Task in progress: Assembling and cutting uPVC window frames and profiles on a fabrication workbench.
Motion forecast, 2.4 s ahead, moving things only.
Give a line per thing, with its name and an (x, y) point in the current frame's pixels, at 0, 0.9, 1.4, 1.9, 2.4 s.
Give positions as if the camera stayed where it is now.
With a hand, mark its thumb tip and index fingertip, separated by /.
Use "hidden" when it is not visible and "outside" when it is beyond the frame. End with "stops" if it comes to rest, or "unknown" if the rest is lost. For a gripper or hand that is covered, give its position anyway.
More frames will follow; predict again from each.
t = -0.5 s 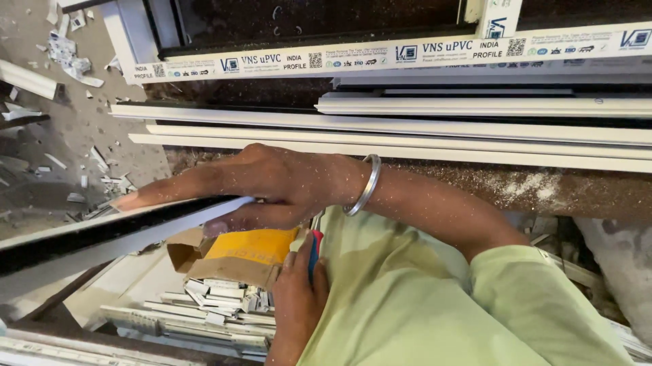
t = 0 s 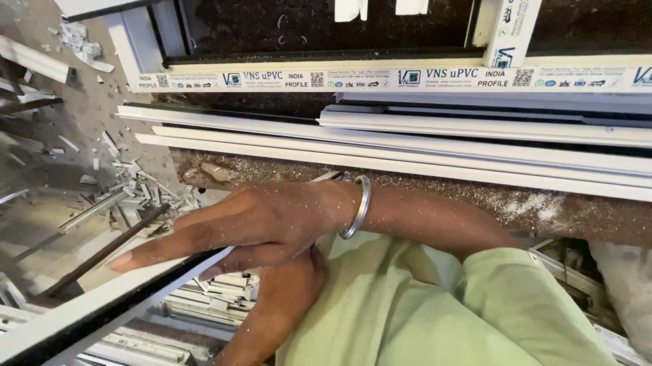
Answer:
long white uPVC strip with black gasket: (117, 297) (138, 214) (321, 129) (449, 255) outside
metal file with red and blue handle: (306, 257) (288, 267) (249, 286) (210, 317) (197, 307)
left hand: (313, 248)/(312, 236) (293, 303)/(280, 275) (275, 315)/(273, 292) outside/(262, 352) (256, 357)/(258, 349)
right hand: (222, 276)/(166, 250) (172, 258)/(82, 167) (366, 25)/(355, 97) outside/(599, 18) outside

